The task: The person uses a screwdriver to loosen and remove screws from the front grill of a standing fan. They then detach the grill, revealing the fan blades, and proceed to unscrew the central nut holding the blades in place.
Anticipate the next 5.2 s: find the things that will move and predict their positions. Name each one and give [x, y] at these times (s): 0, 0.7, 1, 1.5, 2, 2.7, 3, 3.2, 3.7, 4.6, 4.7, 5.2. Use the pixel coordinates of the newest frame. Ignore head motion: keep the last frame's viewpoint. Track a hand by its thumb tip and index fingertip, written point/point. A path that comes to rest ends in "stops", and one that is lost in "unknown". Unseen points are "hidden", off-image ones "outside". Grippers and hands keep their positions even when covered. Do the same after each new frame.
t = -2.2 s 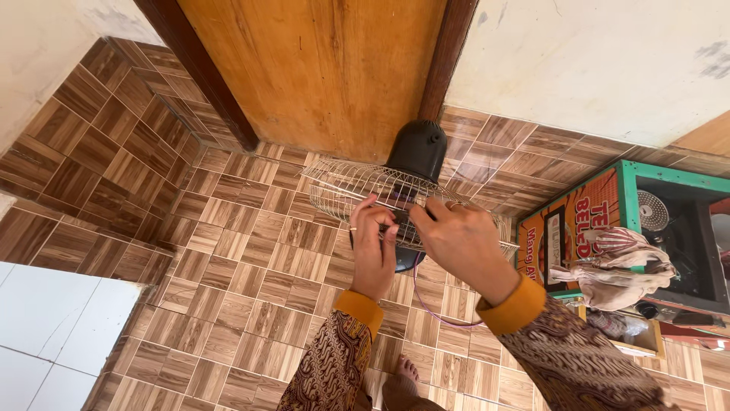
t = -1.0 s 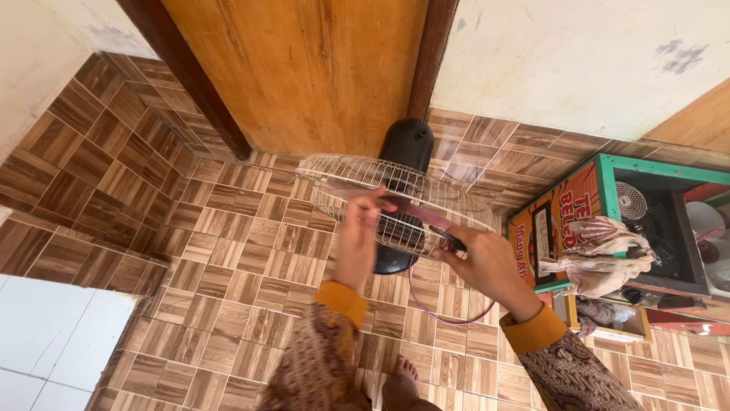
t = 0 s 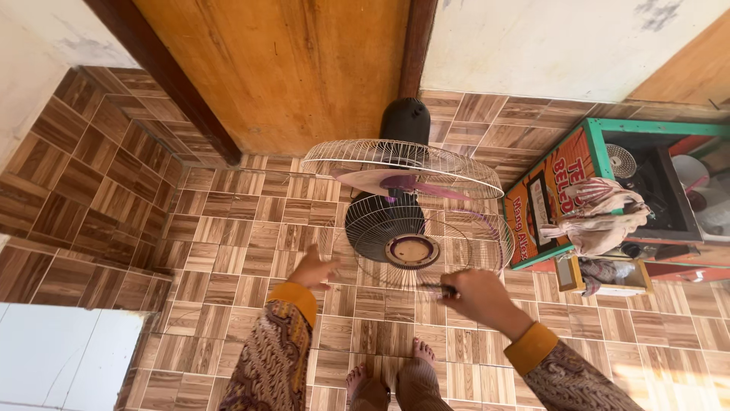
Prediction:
white wire front fan grill: [412, 249] [385, 271] [374, 267] [364, 252] [375, 255] [393, 251] [394, 258] [394, 264] [389, 253] [382, 243] [380, 242] [389, 240]
black-handled screwdriver: [441, 289] [410, 332] [423, 263] [424, 233] [420, 231] [417, 238] [408, 241] [403, 243] [410, 233] [393, 199] [391, 198] [398, 199]
left hand: [338, 256]/[312, 245] [330, 291]/[327, 290] [321, 289]/[317, 284] [324, 291]/[321, 269] [320, 285]/[323, 270] [367, 248]/[366, 237] [388, 229]/[381, 219] [385, 223]/[385, 219] [380, 219]/[380, 217] stops
right hand: [438, 301]/[448, 296] [413, 351]/[419, 341] [418, 263]/[421, 266] [421, 233]/[423, 229] [418, 231]/[420, 225] [410, 232]/[413, 230] [402, 236]/[403, 236] [399, 239]/[402, 238] [404, 233]/[404, 225] [391, 205]/[392, 199] stops

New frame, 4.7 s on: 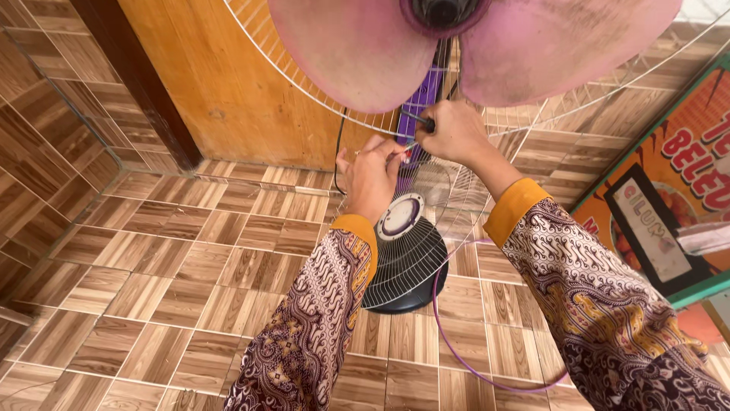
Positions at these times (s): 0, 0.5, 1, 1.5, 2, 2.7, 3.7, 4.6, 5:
white wire front fan grill: [398, 217] [417, 213] [408, 213] [401, 212] [407, 197] [403, 207] [372, 213] [374, 211] [378, 211]
black-handled screwdriver: [422, 122] [437, 119] [440, 161] [457, 153] [454, 153] [464, 155] [438, 152] [431, 155] [423, 153]
left hand: [402, 154]/[404, 152] [400, 158]/[401, 152] [403, 151]/[401, 150] [406, 143]/[409, 129] [402, 129]/[412, 119] [394, 130]/[411, 117] [424, 169]/[409, 153] stops
right hand: [421, 133]/[424, 127] [430, 127]/[432, 128] [431, 157]/[436, 146] [445, 149]/[451, 138] [450, 152]/[445, 136] [462, 155]/[461, 146] [436, 156]/[435, 143] [437, 168]/[435, 149] [427, 160]/[425, 143]

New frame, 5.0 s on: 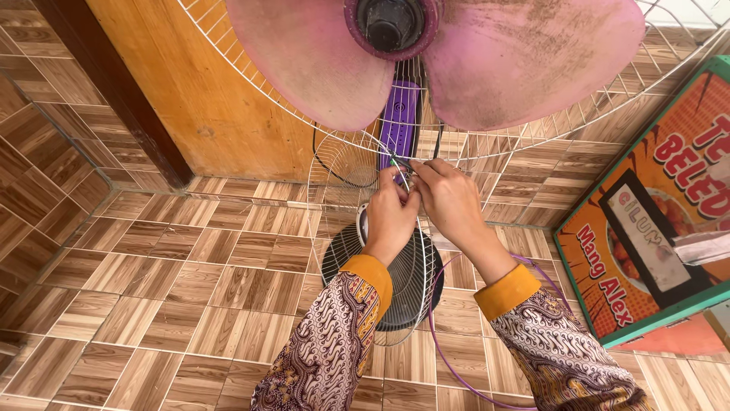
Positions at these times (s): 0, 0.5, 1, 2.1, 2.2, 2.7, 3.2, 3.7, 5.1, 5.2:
white wire front fan grill: [371, 232] [376, 230] [384, 234] [376, 211] [377, 221] [383, 235] [377, 237] [370, 238] [356, 259] [351, 264]
black-handled screwdriver: [412, 174] [417, 168] [425, 171] [395, 164] [421, 158] [424, 175] [414, 179] [401, 153] [410, 159] [416, 163]
left hand: [416, 192]/[400, 171] [420, 201]/[404, 171] [429, 224]/[405, 182] [379, 158]/[385, 150] [374, 155]/[376, 145] [358, 164]/[352, 159] [372, 162]/[360, 169] [372, 166]/[371, 160] [354, 173]/[372, 163] [352, 167]/[373, 154]
right hand: [416, 180]/[413, 164] [422, 176]/[421, 164] [422, 172]/[420, 160] [383, 163]/[398, 166] [395, 167]/[413, 164] [427, 173]/[426, 160] [416, 173]/[439, 175] [417, 162]/[419, 154] [419, 167]/[415, 150] [422, 170]/[416, 151]

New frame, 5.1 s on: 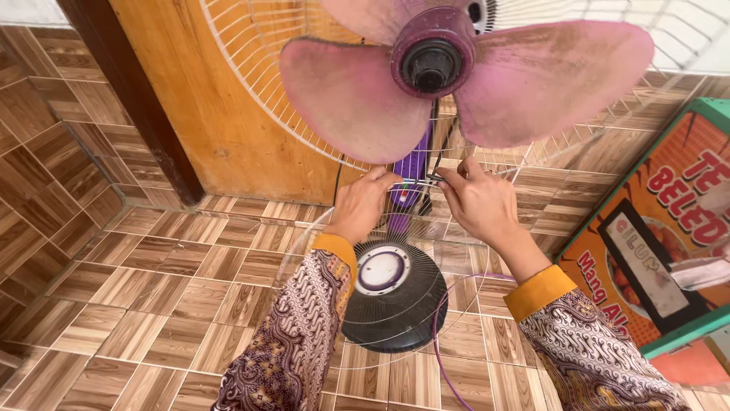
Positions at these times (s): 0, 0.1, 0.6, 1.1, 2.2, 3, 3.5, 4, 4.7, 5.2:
white wire front fan grill: [381, 269] [377, 274] [400, 249] [403, 247] [399, 266] [391, 253] [401, 254] [406, 246] [397, 236] [396, 261]
black-handled screwdriver: [433, 179] [439, 183] [448, 199] [458, 200] [465, 192] [447, 216] [463, 176] [408, 172] [422, 202] [419, 212]
left hand: [381, 190]/[397, 181] [380, 185]/[398, 174] [377, 181]/[392, 172] [405, 164]/[404, 156] [397, 177]/[391, 176] [399, 182]/[395, 183] [398, 182]/[395, 181] [400, 182]/[398, 181] [399, 182]/[396, 187] [406, 186]/[407, 180]
right hand: [442, 186]/[439, 171] [444, 189]/[439, 172] [447, 205]/[454, 177] [450, 202]/[458, 178] [461, 200]/[470, 201] [453, 200]/[453, 210] [406, 178]/[412, 167] [405, 175]/[412, 171] [417, 201]/[415, 185] [414, 216]/[408, 195]

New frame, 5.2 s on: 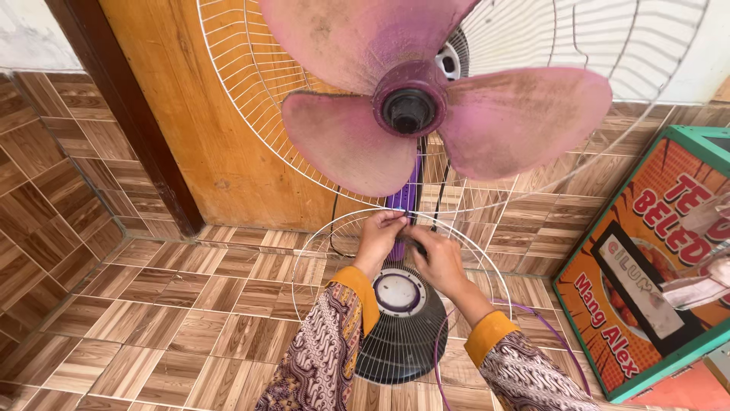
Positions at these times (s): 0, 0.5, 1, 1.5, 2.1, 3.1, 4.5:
white wire front fan grill: [397, 292] [394, 269] [408, 296] [387, 272] [395, 284] [397, 286] [402, 279]
black-handled screwdriver: [416, 244] [419, 220] [425, 218] [421, 229] [421, 229] [415, 220] [423, 216]
left hand: [404, 219]/[405, 214] [404, 226]/[403, 218] [400, 223]/[402, 223] [394, 200]/[397, 213] [388, 216]/[391, 225] [397, 212]/[395, 208] [406, 237]/[403, 236]
right hand: [412, 248]/[406, 229] [427, 226]/[422, 211] [430, 225]/[430, 211] [432, 225]/[428, 220] [429, 224]/[427, 221] [430, 231]/[427, 224] [414, 221]/[419, 219]

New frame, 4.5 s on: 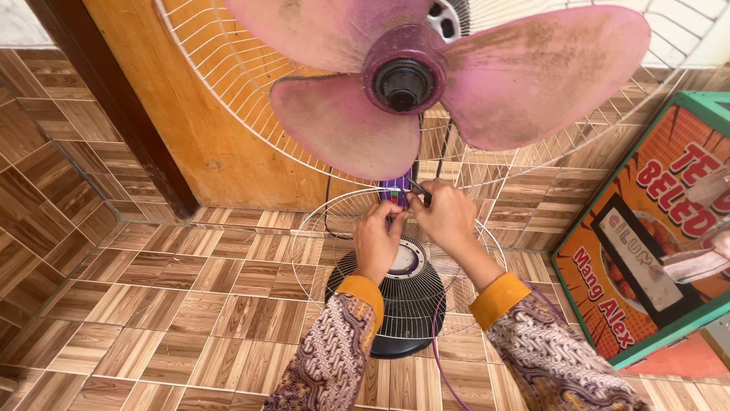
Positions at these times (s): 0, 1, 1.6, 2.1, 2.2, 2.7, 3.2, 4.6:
black-handled screwdriver: [421, 192] [415, 216] [416, 222] [414, 186] [409, 188] [420, 173] [394, 192] [422, 195]
left hand: [403, 214]/[400, 213] [393, 185]/[398, 191] [396, 186]/[398, 190] [397, 187]/[401, 192] [397, 186]/[402, 187] [399, 184]/[402, 190] [400, 194]/[400, 190] [394, 198]/[386, 189]
right hand: [411, 197]/[417, 194] [413, 222]/[408, 210] [418, 224]/[413, 212] [414, 191]/[406, 179] [411, 195]/[405, 185] [414, 182]/[410, 163] [416, 183]/[411, 179] [425, 205]/[421, 189]

